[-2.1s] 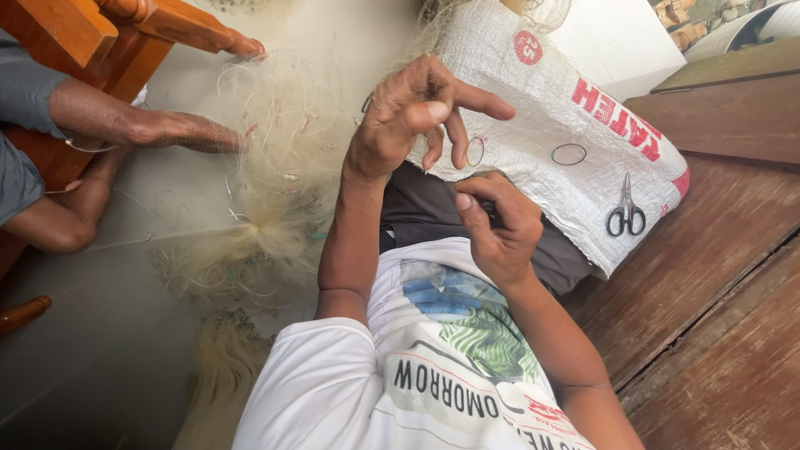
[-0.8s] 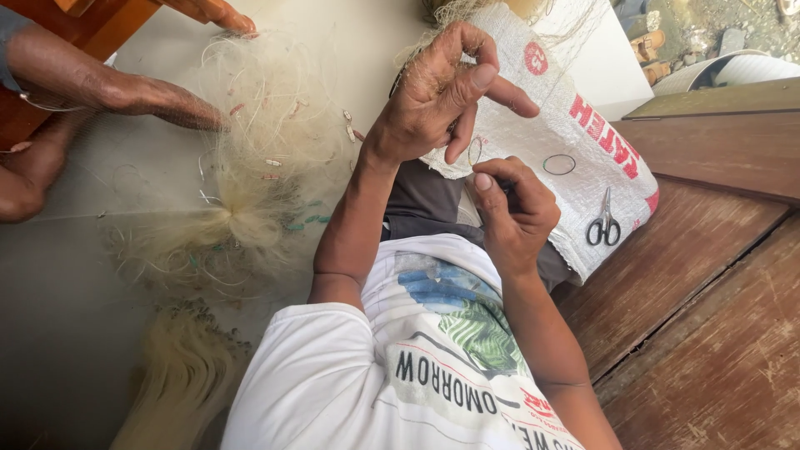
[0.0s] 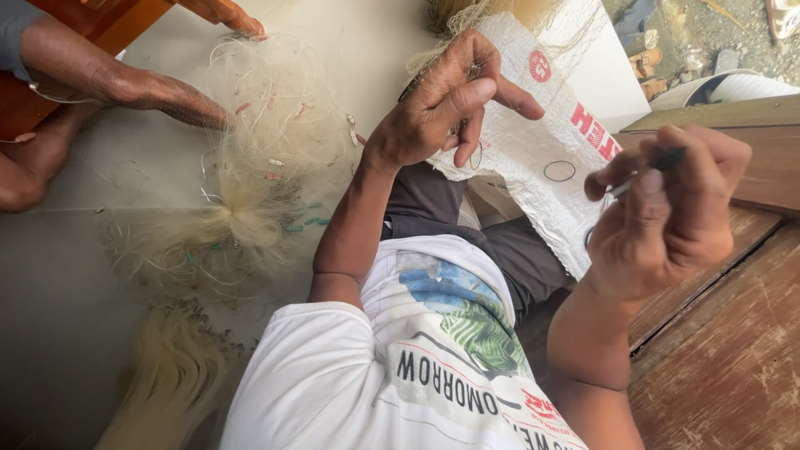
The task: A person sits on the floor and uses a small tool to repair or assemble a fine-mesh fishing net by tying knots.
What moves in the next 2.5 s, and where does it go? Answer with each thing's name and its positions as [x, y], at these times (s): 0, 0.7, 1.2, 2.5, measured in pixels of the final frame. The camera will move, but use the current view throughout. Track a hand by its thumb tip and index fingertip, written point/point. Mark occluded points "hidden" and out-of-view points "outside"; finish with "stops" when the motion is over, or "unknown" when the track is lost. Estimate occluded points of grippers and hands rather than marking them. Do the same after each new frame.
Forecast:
black netting needle: [648, 171] [537, 188] [524, 198] [543, 86]
fine-mesh fishing net: [440, 63] [441, 69] [433, 87] [421, 83]
left hand: [482, 94]/[481, 85] [486, 101]/[477, 98] [480, 109]/[477, 106] [469, 98]/[470, 96]
right hand: [652, 173]/[667, 144] [548, 186]/[538, 168] [525, 200]/[520, 181] [510, 80]/[511, 94]

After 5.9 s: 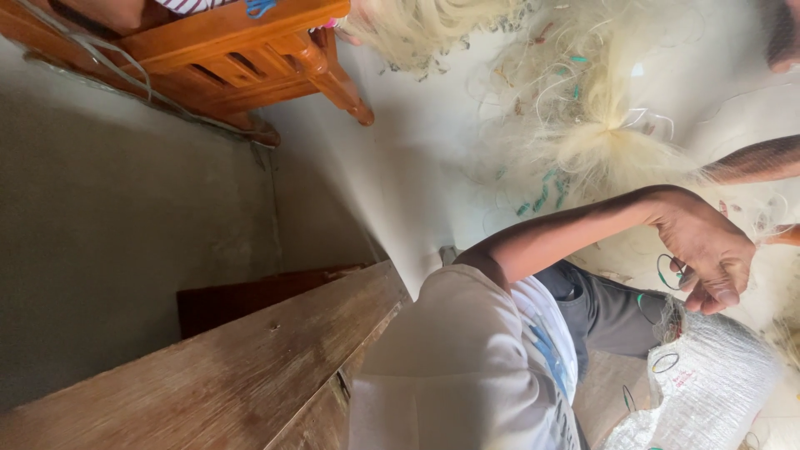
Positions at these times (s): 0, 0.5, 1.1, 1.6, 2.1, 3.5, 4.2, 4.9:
fine-mesh fishing net: [685, 294] [684, 289] [784, 368] [744, 380] [761, 390] outside outside outside
left hand: [724, 312]/[699, 308] [723, 306]/[699, 305] outside outside outside outside outside outside

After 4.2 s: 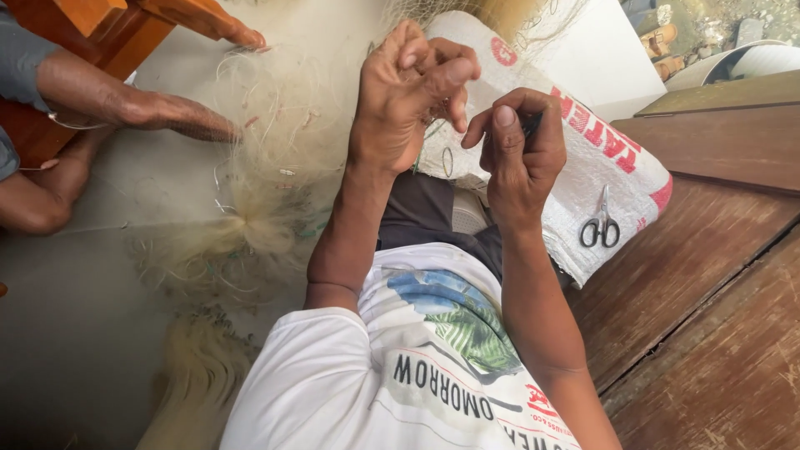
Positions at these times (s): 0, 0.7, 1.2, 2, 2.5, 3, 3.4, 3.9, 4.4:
black netting needle: [529, 127] [524, 130] [527, 132] [514, 155] [486, 151] [499, 155] [497, 184] [552, 231] [490, 193]
fine-mesh fishing net: [425, 106] [433, 110] [438, 86] [417, 80] [418, 79] [402, 66] [401, 80] [419, 87] [410, 80]
left hand: [459, 81]/[411, 64] [471, 80]/[478, 69] [478, 108]/[480, 98] [468, 108]/[472, 91] [456, 91]/[465, 78] [456, 95]/[448, 86] [447, 109]/[444, 102] [461, 118]/[470, 105] [446, 98]/[458, 91]
right hand: [506, 112]/[500, 109] [502, 113]/[500, 111] [506, 118]/[504, 115] [496, 141]/[494, 136] [463, 135]/[462, 129] [478, 140]/[475, 139] [474, 162]/[472, 155] [582, 244]/[563, 198] [488, 193]/[473, 168]

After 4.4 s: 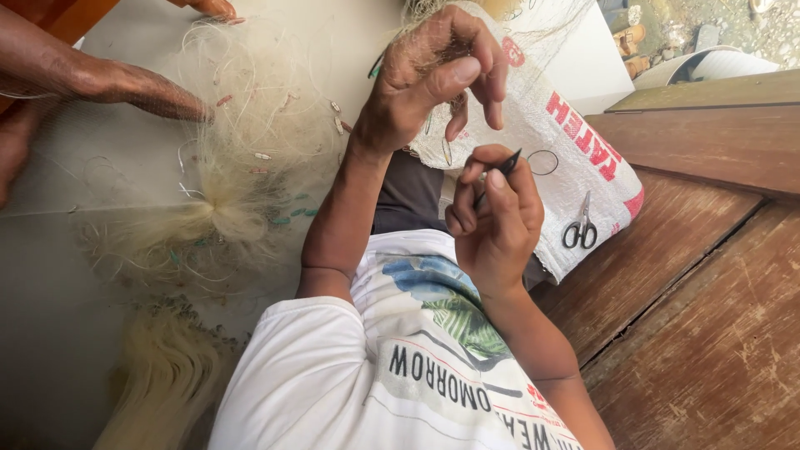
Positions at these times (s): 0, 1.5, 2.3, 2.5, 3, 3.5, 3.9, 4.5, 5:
black netting needle: [499, 176] [489, 191] [543, 56] [533, 61] [525, 76] [477, 116] [484, 128] [494, 147] [521, 132]
fine-mesh fishing net: [431, 48] [433, 62] [432, 71] [433, 75] [435, 79] [438, 81] [446, 78] [443, 78] [437, 78]
left hand: [470, 70]/[481, 64] [476, 84]/[475, 75] [484, 95]/[484, 84] [485, 98]/[481, 86] [485, 106]/[483, 94] [487, 107]/[495, 90] stops
right hand: [497, 176]/[482, 150] [501, 186]/[486, 155] [532, 51]/[545, 59] [525, 57]/[546, 65] [524, 70]/[544, 82] [476, 104]/[490, 110] [457, 239]/[452, 233] [502, 129]/[509, 111] [523, 132]/[552, 103]

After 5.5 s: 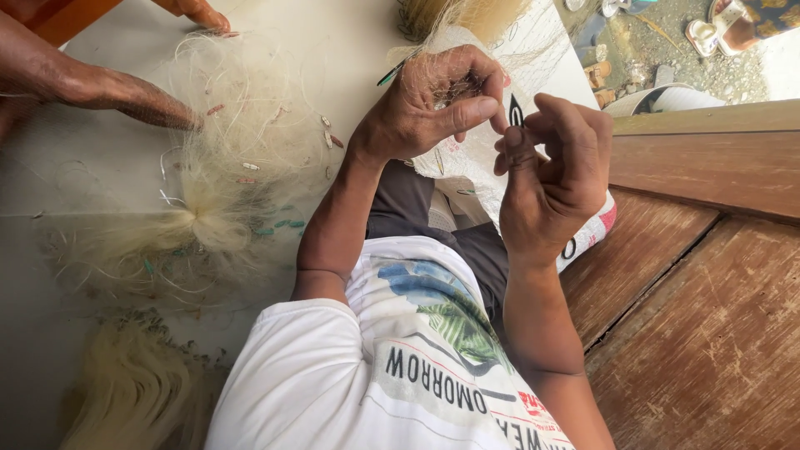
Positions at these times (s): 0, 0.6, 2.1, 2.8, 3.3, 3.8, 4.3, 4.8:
black netting needle: [516, 125] [550, 125] [506, 161] [489, 177] [472, 182] [496, 173] [493, 158] [504, 147]
fine-mesh fishing net: [450, 85] [445, 83] [428, 79] [436, 91] [432, 99] [419, 83] [401, 53] [405, 49]
left hand: [490, 111]/[493, 100] [484, 106]/[487, 96] [469, 94]/[465, 92] [472, 107]/[470, 102] [469, 120]/[465, 112] [458, 100]/[456, 93] [440, 65]/[445, 54] [458, 64]/[470, 46]
right hand: [515, 126]/[540, 99] [559, 134]/[558, 114] [480, 148]/[479, 146] [467, 167]/[463, 164] [455, 175]/[447, 170] [477, 162]/[472, 160] [476, 157]/[485, 128] [464, 136]/[470, 122]

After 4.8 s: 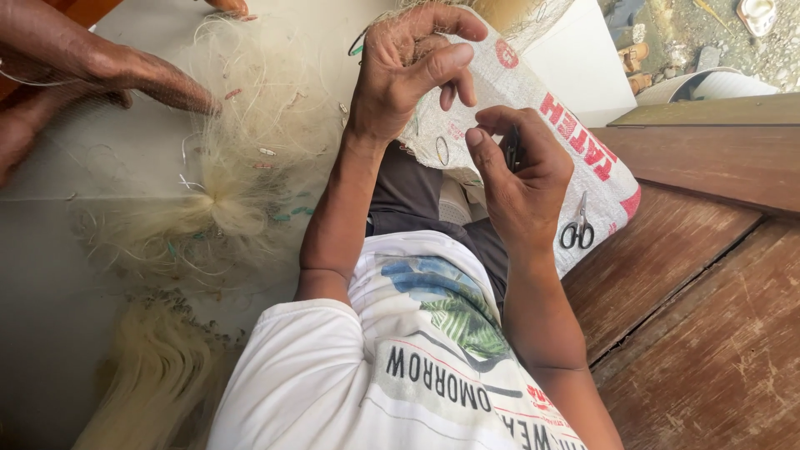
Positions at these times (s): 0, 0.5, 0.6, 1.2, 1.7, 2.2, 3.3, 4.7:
black netting needle: [512, 148] [589, 106] [600, 96] [531, 174] [510, 194] [500, 203] [495, 172] [535, 131]
fine-mesh fishing net: [406, 44] [394, 34] [392, 36] [418, 58] [437, 89] [447, 84] [428, 69] [415, 62]
left hand: [462, 59]/[476, 39] [448, 27]/[461, 25] [448, 30]/[461, 30] [476, 85]/[480, 76] [484, 108]/[489, 104] [493, 115]/[498, 109] [484, 92]/[490, 87] [462, 86]/[470, 81]
right hand: [470, 135]/[477, 120] [563, 96]/[557, 93] [574, 87]/[565, 83] [497, 165]/[492, 158] [490, 175]/[481, 169] [479, 186]/[472, 178] [463, 153]/[459, 144] [528, 114]/[519, 82]

